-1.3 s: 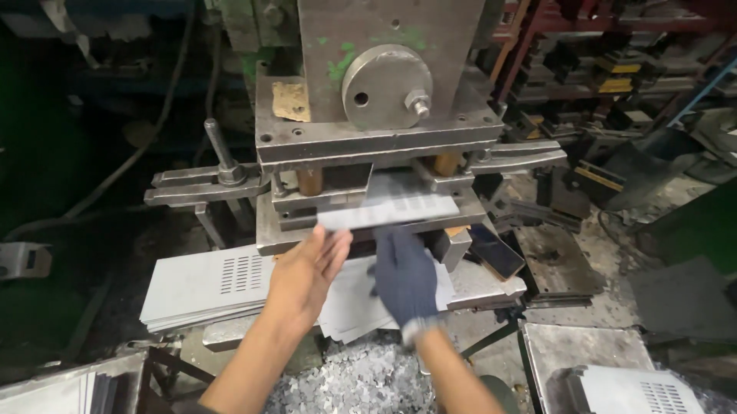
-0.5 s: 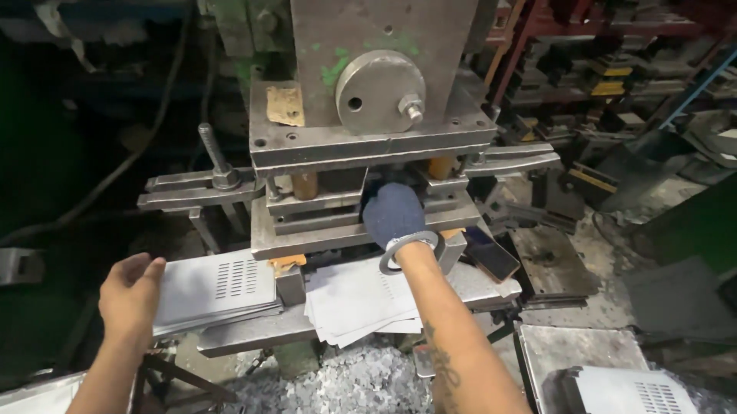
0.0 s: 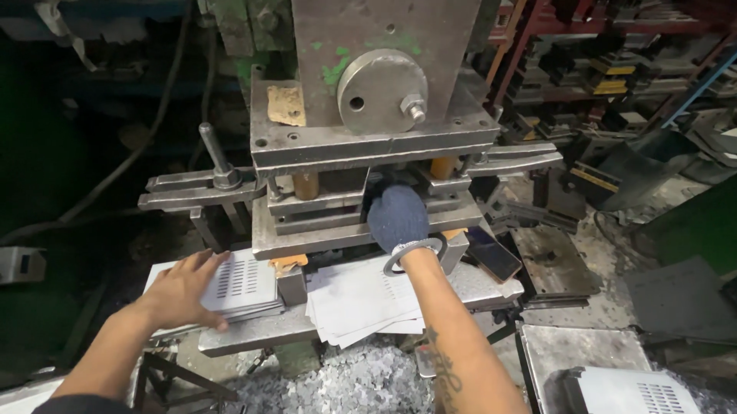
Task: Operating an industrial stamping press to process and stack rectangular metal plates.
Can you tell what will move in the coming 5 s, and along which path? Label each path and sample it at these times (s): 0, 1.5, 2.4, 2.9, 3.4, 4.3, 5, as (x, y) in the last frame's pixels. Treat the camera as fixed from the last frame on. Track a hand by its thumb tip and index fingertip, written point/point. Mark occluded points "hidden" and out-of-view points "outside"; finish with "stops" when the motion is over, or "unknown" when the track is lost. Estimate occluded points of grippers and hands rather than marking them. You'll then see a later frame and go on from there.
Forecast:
slotted rectangular metal plate: (212, 285) (212, 287) (319, 291) (330, 296) (387, 221) hidden hidden
left hand: (221, 336)/(224, 252) (208, 340)/(221, 251) (335, 354)/(312, 241) (341, 361)/(323, 251) (258, 307)/(226, 251) (255, 358)/(222, 265) (256, 360)/(220, 264)
right hand: (378, 201)/(384, 208) (414, 299)/(395, 300) (390, 304)/(350, 329) (370, 305)/(358, 319) (438, 219)/(423, 227) (379, 201)/(386, 209) (377, 213)/(379, 212)

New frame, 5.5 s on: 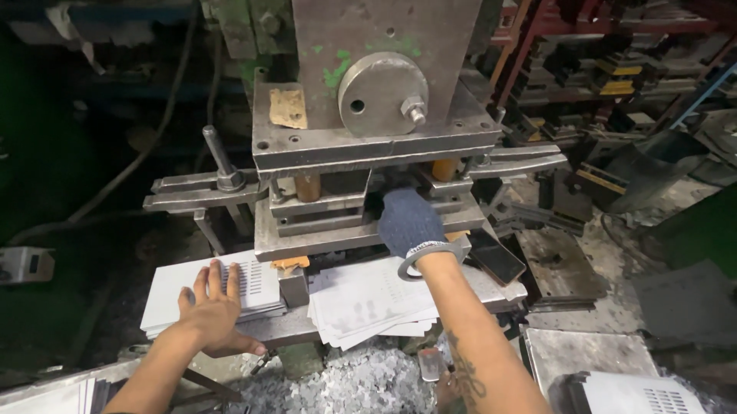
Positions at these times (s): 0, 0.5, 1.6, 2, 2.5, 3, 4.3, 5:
slotted rectangular metal plate: (212, 289) (212, 289) (214, 291) (218, 305) (218, 321) (307, 330) (370, 201) hidden
left hand: (262, 360)/(227, 266) (263, 359)/(227, 267) (195, 335)/(212, 259) (222, 327)/(200, 270) (180, 354)/(203, 303) (270, 380)/(295, 317) (258, 354)/(232, 270) (259, 354)/(230, 270)
right hand: (391, 214)/(391, 214) (393, 212)/(394, 214) (425, 316)/(415, 309) (374, 339)/(367, 332) (333, 378)/(324, 372) (364, 334)/(350, 344) (378, 220)/(381, 228) (382, 213)/(386, 216)

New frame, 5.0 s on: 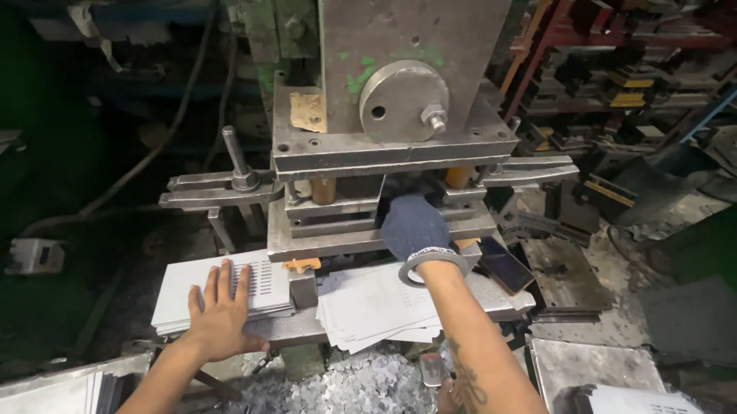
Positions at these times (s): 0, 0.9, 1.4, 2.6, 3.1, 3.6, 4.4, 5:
slotted rectangular metal plate: (222, 286) (222, 286) (222, 286) (221, 285) (241, 367) (300, 296) (375, 205) hidden
left hand: (266, 351)/(240, 265) (267, 350)/(240, 263) (264, 352)/(235, 265) (212, 329)/(222, 247) outside/(241, 327) (259, 289)/(229, 253) (272, 332)/(233, 262) (271, 333)/(232, 261)
right hand: (395, 215)/(398, 218) (395, 212)/(399, 214) (397, 210)/(396, 211) (398, 351)/(383, 352) unknown

